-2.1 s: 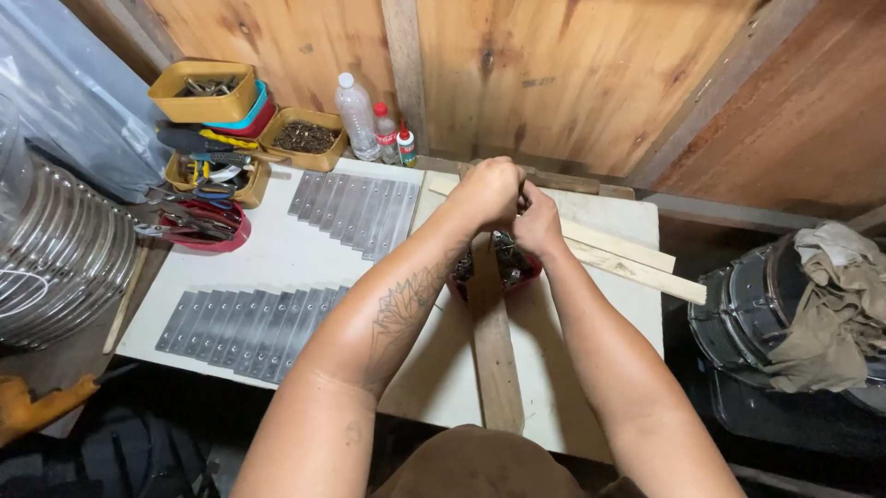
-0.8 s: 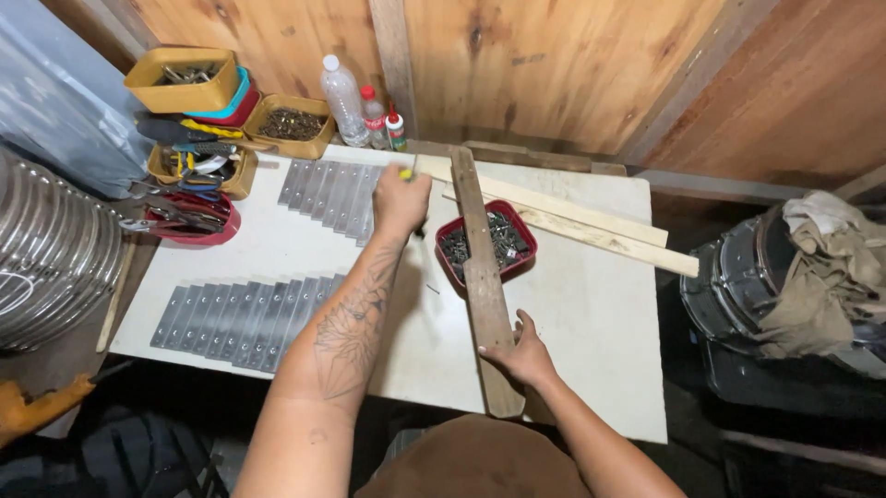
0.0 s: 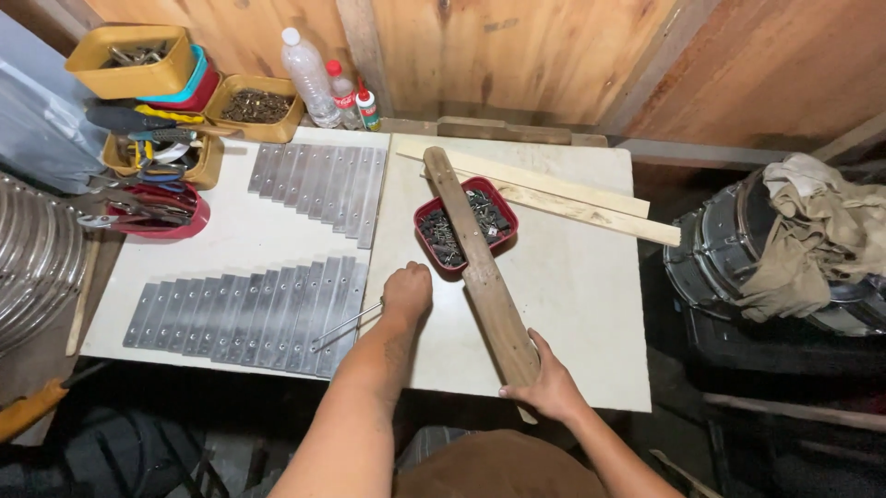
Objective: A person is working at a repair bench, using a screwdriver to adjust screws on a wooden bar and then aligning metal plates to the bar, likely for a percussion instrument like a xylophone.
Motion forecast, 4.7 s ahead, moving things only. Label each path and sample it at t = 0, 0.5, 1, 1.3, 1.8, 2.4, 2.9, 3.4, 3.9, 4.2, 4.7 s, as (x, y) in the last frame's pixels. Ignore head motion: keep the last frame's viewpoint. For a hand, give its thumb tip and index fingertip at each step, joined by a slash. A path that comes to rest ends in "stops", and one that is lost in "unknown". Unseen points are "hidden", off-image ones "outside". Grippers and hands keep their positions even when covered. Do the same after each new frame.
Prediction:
yellow and black screwdriver: (377, 307) (444, 227) (453, 224) (457, 224) (445, 210) (477, 168) stops
left hand: (417, 285)/(420, 280) (456, 232)/(456, 232) (465, 232)/(463, 226) (468, 231)/(464, 224) (466, 212)/(456, 212) (490, 170)/(481, 142) stops
right hand: (500, 393)/(532, 330) (500, 397)/(533, 328) (499, 398)/(534, 330) (498, 397)/(533, 330) (482, 388)/(519, 321) (482, 375)/(511, 327) stops

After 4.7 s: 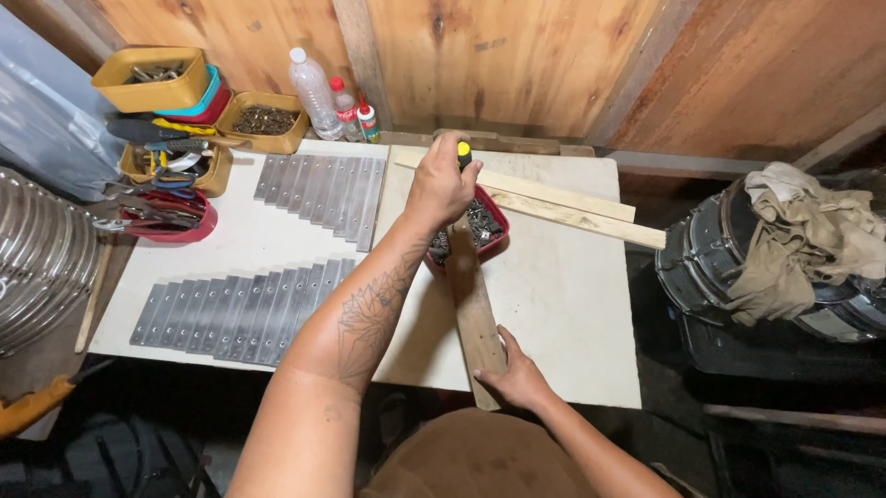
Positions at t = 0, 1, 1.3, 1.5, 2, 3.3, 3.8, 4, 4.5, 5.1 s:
yellow and black screwdriver: (464, 163) (463, 163) (462, 163) (462, 163) (458, 163) (446, 145) (444, 142) (449, 139) (456, 141) (456, 141)
left hand: (477, 162)/(468, 141) (476, 162)/(466, 140) (476, 163)/(466, 142) (475, 164)/(467, 143) (475, 164)/(465, 133) (457, 149)/(448, 117) (451, 145)/(447, 111) (456, 142)/(452, 107) stops
right hand: (475, 372)/(501, 325) (475, 372)/(500, 325) (475, 372)/(501, 325) (475, 372)/(502, 325) (496, 293)/(514, 265) (475, 195)/(481, 173) (445, 171)/(446, 171) (447, 166)/(450, 169) (449, 160)/(454, 170) (449, 159)/(453, 172)

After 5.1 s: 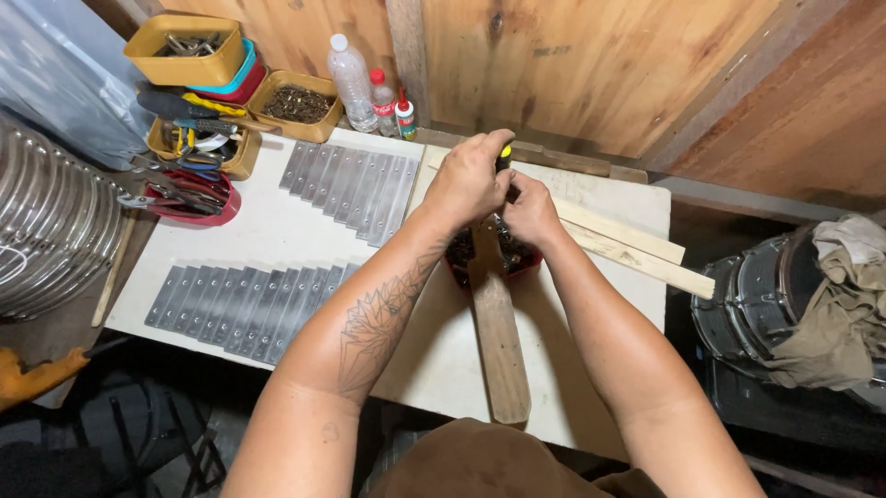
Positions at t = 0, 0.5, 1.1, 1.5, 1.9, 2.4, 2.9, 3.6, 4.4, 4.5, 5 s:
left hand: (507, 174)/(509, 136) (503, 176)/(505, 138) (497, 177)/(510, 138) (494, 178)/(512, 139) (509, 171)/(491, 149) (506, 176)/(508, 132) (497, 180)/(506, 158) (501, 169)/(513, 148) (510, 164)/(529, 126) (507, 168)/(529, 130) (504, 154)/(504, 154)
right hand: (492, 186)/(494, 200) (484, 190)/(488, 197) (499, 180)/(495, 195) (495, 200)/(492, 191) (483, 206)/(494, 194) (490, 194)/(489, 186) (492, 191)/(497, 189) (487, 199)/(496, 192) (490, 199)/(497, 191) (500, 197)/(502, 190) (495, 197)/(499, 183)

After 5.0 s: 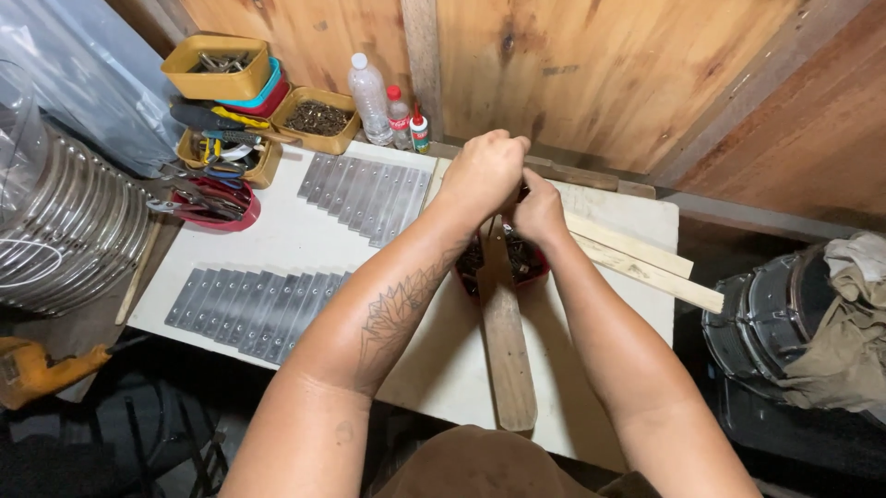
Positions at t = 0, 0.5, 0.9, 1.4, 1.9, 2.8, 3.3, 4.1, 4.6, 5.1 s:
yellow and black screwdriver: (521, 191) (523, 199) (523, 200) (527, 207) (525, 212) (500, 228) (480, 226) (445, 223) (420, 260) (423, 275)
dark wooden bar: (501, 304) (501, 304) (501, 304) (501, 304) (501, 304) (500, 299) (499, 299) (500, 247) (489, 251) (488, 250)
left hand: (512, 166)/(513, 166) (535, 173)/(506, 167) (508, 176)/(511, 178) (545, 180)/(519, 164) (521, 192)/(517, 188) (510, 176)/(510, 186) (520, 190)/(521, 198) (459, 229)/(440, 228) (413, 262)/(403, 258) (422, 289)/(416, 270)
right hand: (503, 208)/(507, 194) (511, 206)/(514, 200) (504, 211)/(507, 187) (519, 212)/(522, 211) (508, 221)/(511, 219) (481, 343)/(505, 305) (482, 345)/(506, 305) (540, 339)/(559, 283) stops

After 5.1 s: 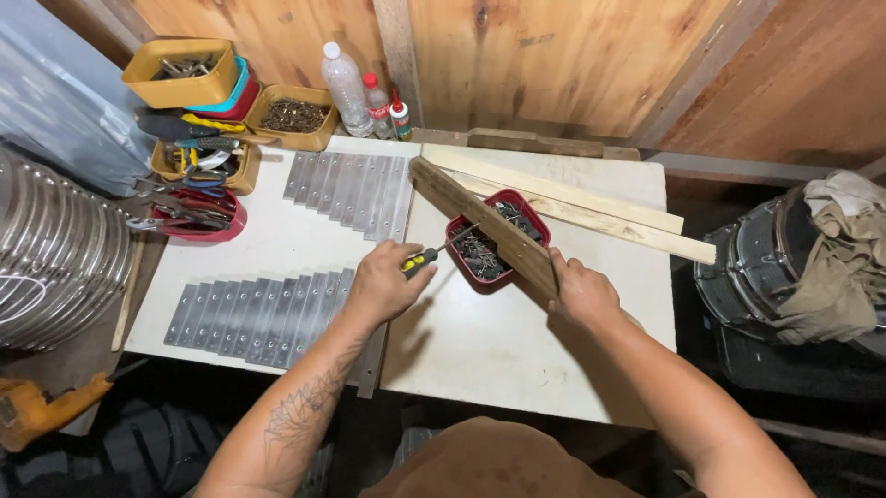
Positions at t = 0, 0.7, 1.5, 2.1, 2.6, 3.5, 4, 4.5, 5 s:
yellow and black screwdriver: (428, 256) (420, 256) (426, 261) (414, 256) (418, 254) (413, 257) (419, 258) (414, 260) (410, 260)
left hand: (429, 270)/(420, 252) (404, 279)/(411, 263) (407, 285)/(411, 270) (400, 277)/(387, 260) (404, 255)/(404, 284) (393, 259)/(394, 288) (420, 267)/(399, 261) (405, 279)/(388, 269) (395, 259)/(391, 290)

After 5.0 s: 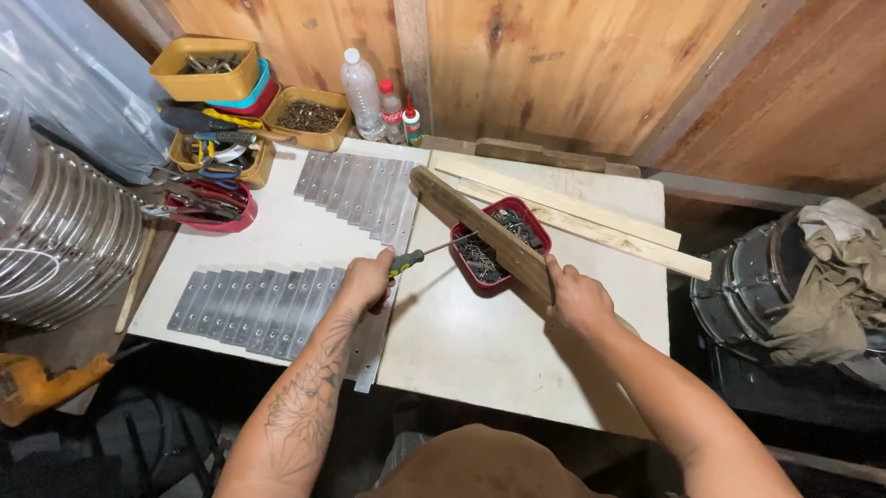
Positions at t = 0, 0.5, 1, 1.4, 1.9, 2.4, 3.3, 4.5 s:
left hand: (401, 254)/(395, 285) (420, 282)/(403, 261) (407, 263)/(386, 260) (408, 248)/(396, 263) (398, 278)/(396, 267) (397, 251)/(391, 284) (407, 263)/(389, 279) (419, 254)/(396, 252)

